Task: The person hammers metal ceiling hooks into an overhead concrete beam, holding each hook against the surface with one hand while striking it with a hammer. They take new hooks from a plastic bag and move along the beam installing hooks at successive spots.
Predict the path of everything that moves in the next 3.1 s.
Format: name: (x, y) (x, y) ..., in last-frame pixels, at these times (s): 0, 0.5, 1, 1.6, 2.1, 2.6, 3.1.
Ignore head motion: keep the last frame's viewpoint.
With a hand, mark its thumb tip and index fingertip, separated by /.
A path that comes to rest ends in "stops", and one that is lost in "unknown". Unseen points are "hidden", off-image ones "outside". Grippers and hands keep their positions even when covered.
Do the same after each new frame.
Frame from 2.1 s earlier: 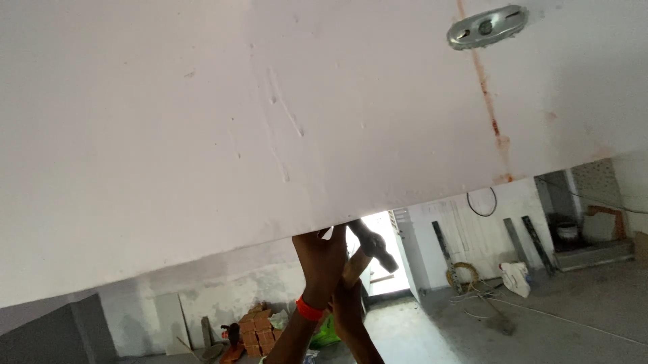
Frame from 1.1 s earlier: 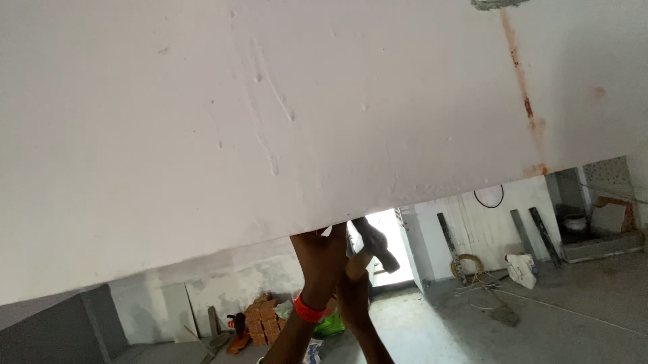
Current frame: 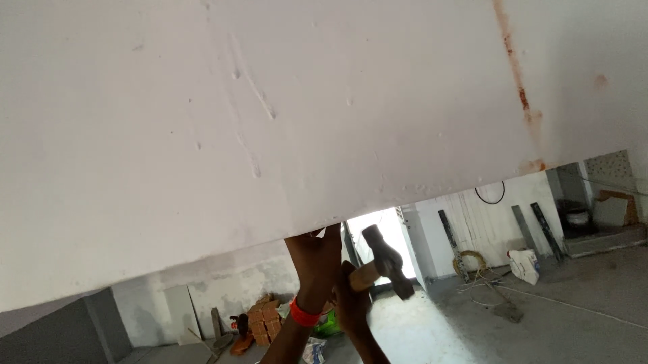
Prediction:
hammer with red-tipped wooden handle: (373, 269) (356, 254) (356, 252) (417, 271) (428, 250) (431, 249) (443, 229)
left hand: (337, 216)/(325, 205) (337, 217)/(332, 210) (336, 217)/(329, 211) (337, 222)/(337, 225) (340, 220)/(343, 216) (336, 217)/(340, 213) (337, 214)/(339, 207)
right hand: (335, 273)/(339, 280) (328, 269)/(338, 253) (326, 273)/(329, 266) (412, 283)/(416, 265) (423, 257)/(412, 234) (423, 245)/(389, 239) (427, 241)/(410, 225)

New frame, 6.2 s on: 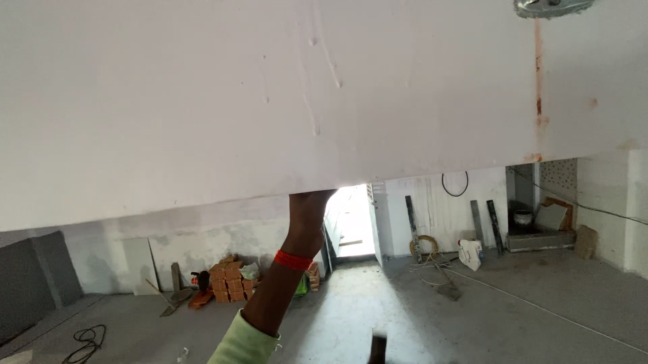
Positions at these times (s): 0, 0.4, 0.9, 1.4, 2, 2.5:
hammer with red-tipped wooden handle: (378, 351) (416, 242) (422, 232) (430, 212) (439, 206) (431, 210)
left hand: (336, 180)/(333, 171) (324, 183)/(320, 174) (321, 191)/(319, 182) (306, 221)/(327, 183) (314, 210)/(334, 179) (321, 181)/(325, 177)
right hand: outside/(444, 362) (409, 254)/(420, 236) (419, 226)/(381, 221) (418, 238)/(378, 226) (428, 217)/(411, 209) (432, 231)/(421, 222)

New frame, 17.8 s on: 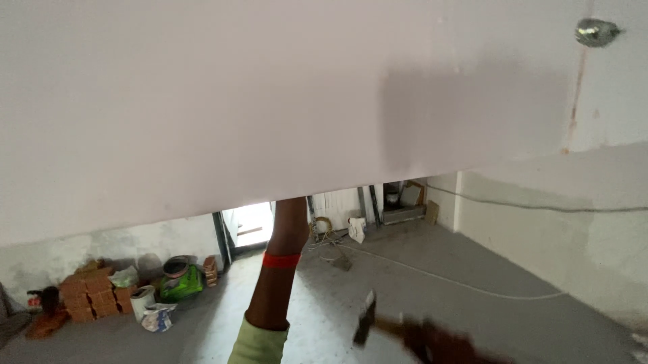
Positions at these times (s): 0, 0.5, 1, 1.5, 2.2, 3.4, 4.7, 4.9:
hammer with red-tipped wooden handle: hidden (418, 211) (441, 238) (444, 226) (438, 185) (455, 197) (467, 200) (458, 180)
left hand: (306, 181)/(297, 157) (335, 151)/(329, 145) (340, 153)/(333, 147) (342, 153)/(329, 140) (339, 154)/(323, 144) (304, 140)/(319, 136) (303, 134)/(317, 130) (302, 132)/(315, 128)

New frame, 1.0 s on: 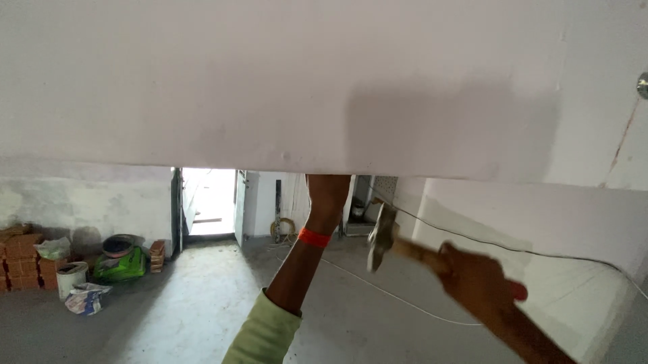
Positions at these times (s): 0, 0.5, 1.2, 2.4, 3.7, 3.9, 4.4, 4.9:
hammer with red-tipped wooden handle: (430, 259) (437, 248) (439, 208) (454, 222) (465, 227) (460, 207) (481, 181) (465, 220)
left hand: (353, 161)/(345, 154) (357, 161)/(345, 146) (355, 161)/(338, 149) (323, 142)/(335, 140) (324, 136)/(336, 134) (324, 133)/(334, 131) stops
right hand: (437, 271)/(445, 267) (445, 250)/(451, 241) (441, 208)/(455, 211) (452, 219)/(457, 211) (464, 204)/(473, 200) (464, 189)/(481, 195) (477, 186)/(483, 180) (458, 196)/(474, 197)

